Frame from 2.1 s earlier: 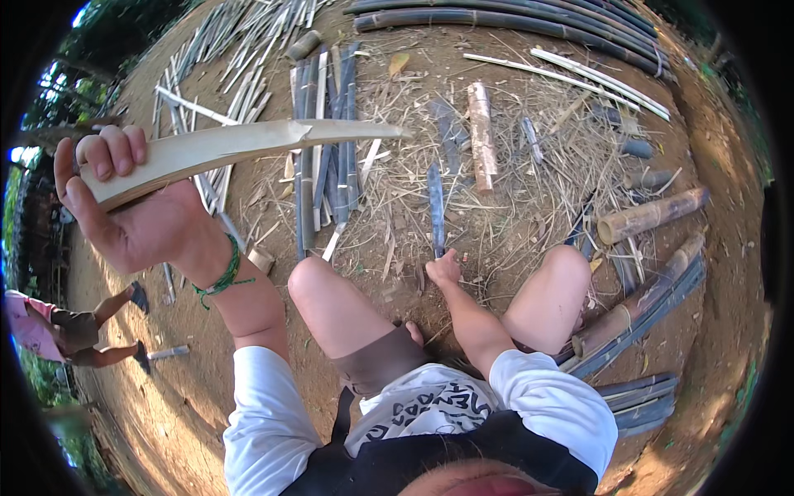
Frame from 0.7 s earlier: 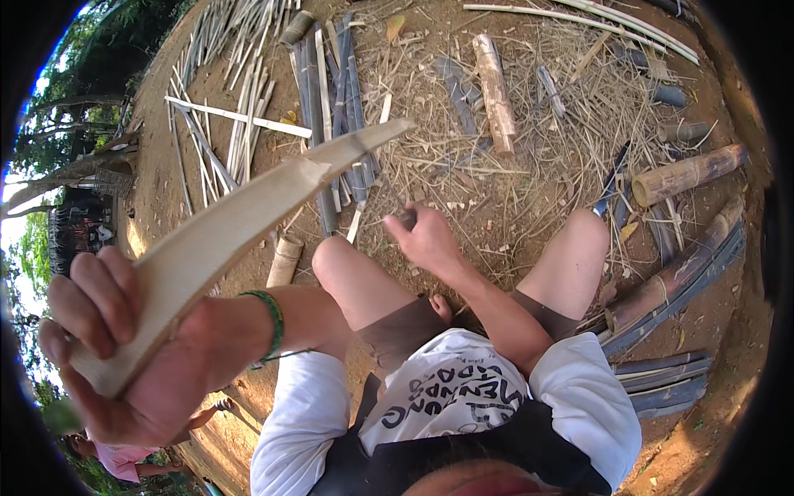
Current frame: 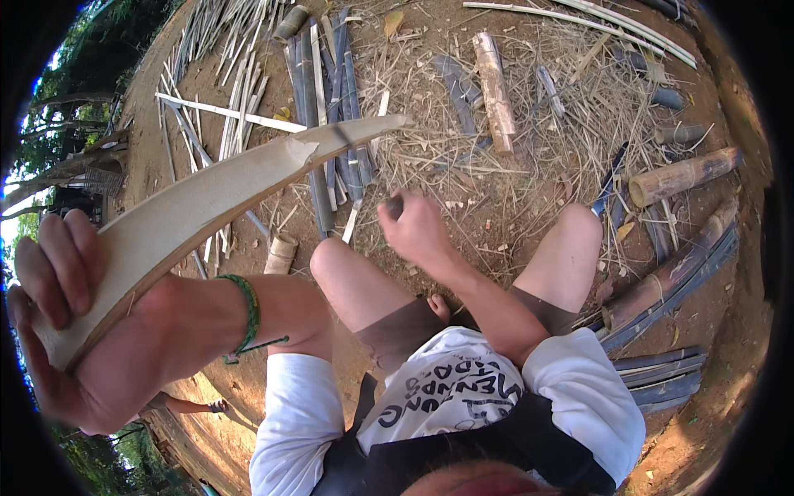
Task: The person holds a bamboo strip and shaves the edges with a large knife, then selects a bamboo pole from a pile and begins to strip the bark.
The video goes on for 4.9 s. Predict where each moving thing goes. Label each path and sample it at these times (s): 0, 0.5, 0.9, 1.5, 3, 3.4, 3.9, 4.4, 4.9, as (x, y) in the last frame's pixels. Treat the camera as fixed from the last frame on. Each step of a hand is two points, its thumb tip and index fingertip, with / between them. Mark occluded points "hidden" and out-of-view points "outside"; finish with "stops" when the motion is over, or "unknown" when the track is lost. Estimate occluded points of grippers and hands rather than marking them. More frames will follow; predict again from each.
split bamboo strip: (236, 180) (219, 165) (224, 137) (222, 131) hidden (206, 142) (206, 131) (206, 132) (203, 140)
large knife with wooden handle: (347, 149) (321, 145) (383, 147) (415, 154) (401, 182) (406, 183) (424, 184) (426, 186) (418, 183)
left hand: (40, 345)/(52, 324) (26, 281)/(42, 286) (28, 230)/(45, 244) (30, 211)/(27, 197) unknown
right hand: (390, 204)/(395, 209) (396, 202)/(403, 207) (407, 191)/(411, 197) (420, 188)/(428, 192) (406, 217)/(413, 224) (419, 210)/(428, 213) (430, 211)/(436, 213) (428, 210)/(437, 213) (434, 213)/(441, 214)

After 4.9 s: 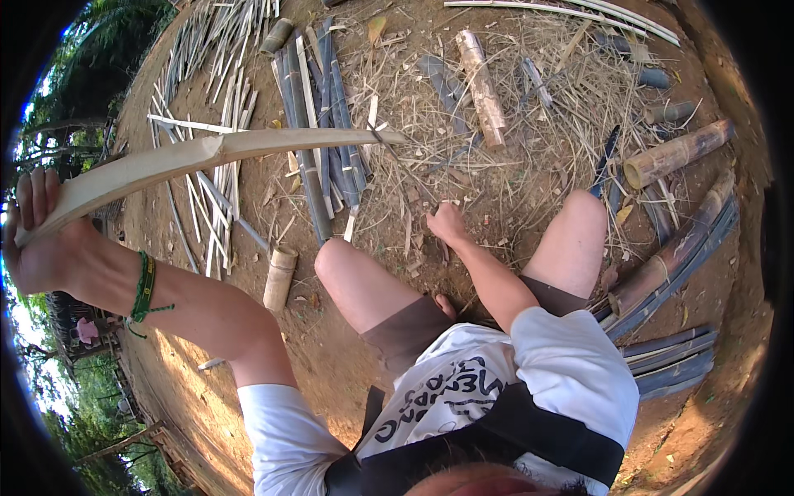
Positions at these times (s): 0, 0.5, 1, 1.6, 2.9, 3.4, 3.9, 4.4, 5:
split bamboo strip: (195, 153) (190, 136) (173, 123) (284, 421) (194, 178) (236, 292) (255, 281) (267, 200) (244, 154)
large knife with wooden handle: (413, 184) (427, 182) (355, 115) (281, 145) (386, 109) (191, 152) (329, 139) (381, 164) (389, 167)
right hand: (432, 212)/(439, 212) (433, 200)/(443, 205) (378, 199)/(382, 225) (402, 260)/(409, 275) (440, 217)/(423, 269) (375, 361)/(378, 347) (393, 270)/(392, 286) (402, 202)/(405, 241) (401, 201)/(408, 237)

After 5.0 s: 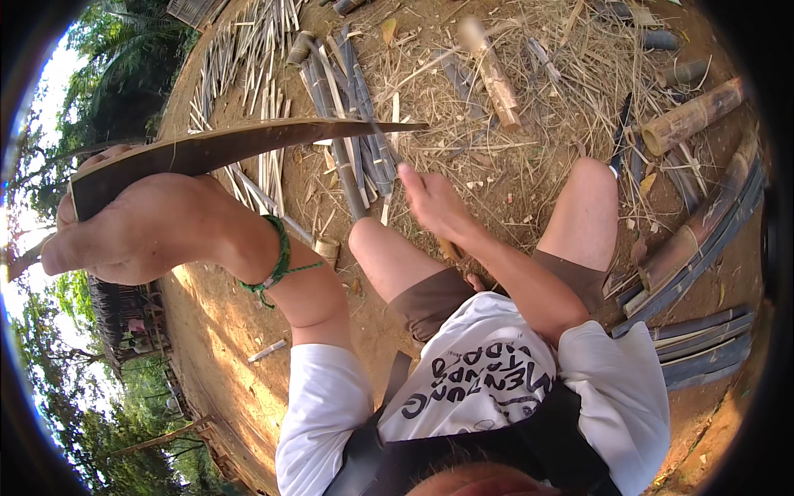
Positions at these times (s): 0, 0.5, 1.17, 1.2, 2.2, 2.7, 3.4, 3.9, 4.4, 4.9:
split bamboo strip: (248, 139) (249, 150) (261, 126) (260, 127) (239, 95) (218, 149) (220, 150) (248, 169) (281, 160) (271, 151)
large knife with wooden handle: (385, 149) (412, 151) (349, 127) (355, 133) (441, 154) (391, 123) (328, 116) (242, 137) (210, 180) (314, 165)
left hand: (50, 287)/(103, 168) (71, 318)/(99, 185) (62, 243)/(91, 168) (60, 239)/(90, 165) (55, 150)/(89, 117) (72, 196)/(92, 176) (80, 194)/(115, 147) (113, 273)/(152, 186) (132, 292)/(169, 198) (113, 266)/(170, 175)
right hand: (396, 175)/(410, 207) (418, 169)/(431, 204) (398, 163)/(416, 191) (401, 163)/(417, 191) (450, 163)/(461, 192) (419, 170)/(436, 198) (398, 192)/(413, 228) (335, 240)/(365, 261) (348, 245)/(382, 265) (350, 234)/(374, 254)

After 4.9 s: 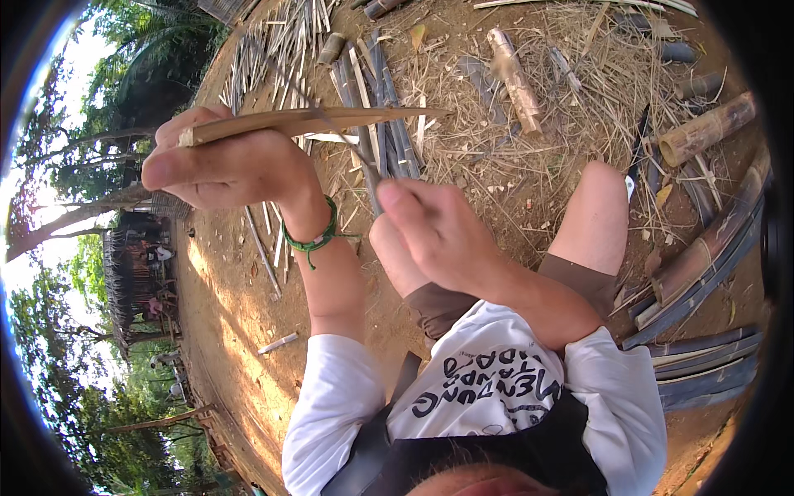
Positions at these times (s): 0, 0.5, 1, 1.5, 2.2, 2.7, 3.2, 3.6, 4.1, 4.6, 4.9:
split bamboo strip: (310, 120) (308, 131) (314, 127) (303, 122) (304, 112) (291, 113) (285, 173) (278, 182) (278, 169) (276, 159) (277, 158)
large knife with wooden handle: (345, 143) (379, 142) (445, 147) (299, 126) (448, 149) (462, 158) (470, 166) (451, 164) (443, 172) (459, 164) (450, 170)
left hand: (149, 198)/(213, 134) (152, 226)/(201, 155) (153, 225)/(193, 152) (139, 197)/(191, 152) (129, 196)/(179, 140) (118, 183)/(159, 137) (113, 276)/(143, 234) (117, 282)/(131, 229) (108, 239)/(119, 214) (112, 213)/(119, 199) (115, 202)/(119, 197)
right hand: (374, 206)/(394, 232) (405, 177)/(421, 208) (451, 168)/(457, 205) (387, 184)/(397, 205) (458, 152)/(462, 182) (471, 166)/(480, 195) (474, 184)/(481, 195) (462, 194)/(467, 188) (452, 192)/(458, 190) (464, 180)/(470, 184) (455, 187)/(458, 189)

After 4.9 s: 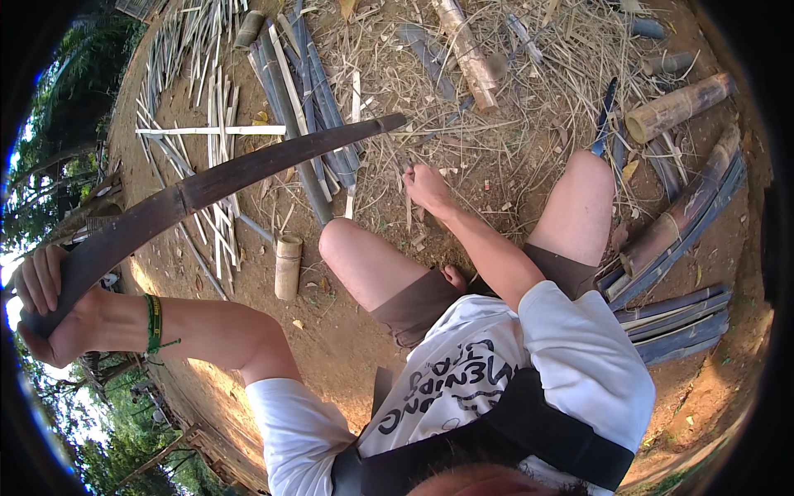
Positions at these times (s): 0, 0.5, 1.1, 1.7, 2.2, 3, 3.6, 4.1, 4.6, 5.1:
split bamboo strip: (190, 195) (191, 191) (188, 197) (187, 205) (186, 199) (180, 198) (168, 180) (164, 144) (176, 127) (166, 133)
large knife with wooden handle: (397, 156) (407, 154) (402, 157) (398, 161) (403, 167) (393, 171) (403, 144) (383, 142) (356, 143) (351, 133)
right hand: (405, 175)/(408, 176) (416, 177)/(417, 176) (413, 180)/(410, 179) (407, 185)/(408, 183) (414, 196)/(415, 188) (394, 201)/(399, 194) (416, 166)/(414, 172) (394, 165)/(391, 185) (374, 169)/(374, 196) (363, 163)/(362, 192)

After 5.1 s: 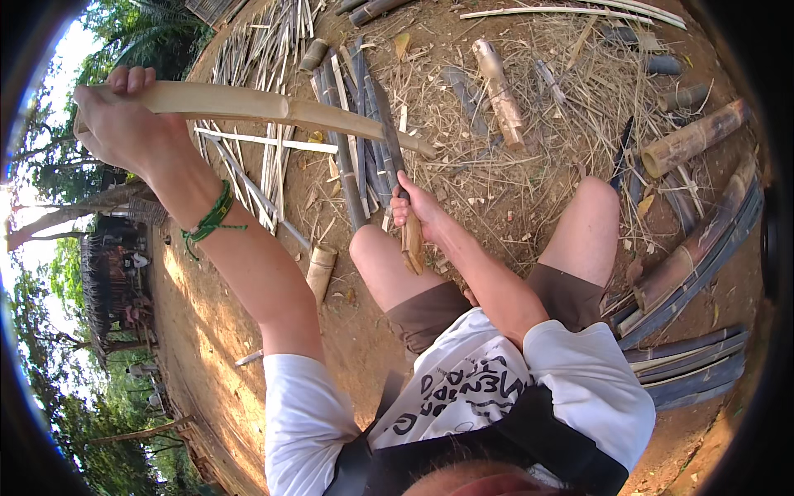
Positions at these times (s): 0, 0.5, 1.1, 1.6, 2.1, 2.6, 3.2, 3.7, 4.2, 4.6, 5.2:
split bamboo strip: (263, 105) (266, 108) (267, 113) (267, 99) (263, 102) (265, 97) (274, 86) (266, 90) (262, 104) (265, 97) (255, 113)
large knife with wooden handle: (392, 149) (381, 151) (356, 153) (373, 147) (354, 153) (357, 144) (367, 145) (370, 142) (325, 156) (359, 153) (406, 168)
left hand: (93, 94)/(111, 78) (93, 91)/(104, 90) (95, 85)/(99, 98) (94, 74)/(98, 86) (96, 68)/(102, 84) (96, 71)/(103, 87) (111, 41)/(112, 59) (109, 58)/(106, 73) (104, 70)/(104, 85) (105, 68)/(103, 85) (86, 124)/(106, 110)
right hand: (399, 174)/(396, 198) (398, 181)/(394, 207) (381, 180)/(377, 212) (382, 175)/(376, 205) (365, 176)/(357, 209) (363, 176)/(357, 210) (381, 177)/(376, 205) (366, 169)/(361, 198) (344, 184)/(342, 220) (353, 175)/(348, 207) (400, 203)/(404, 203)

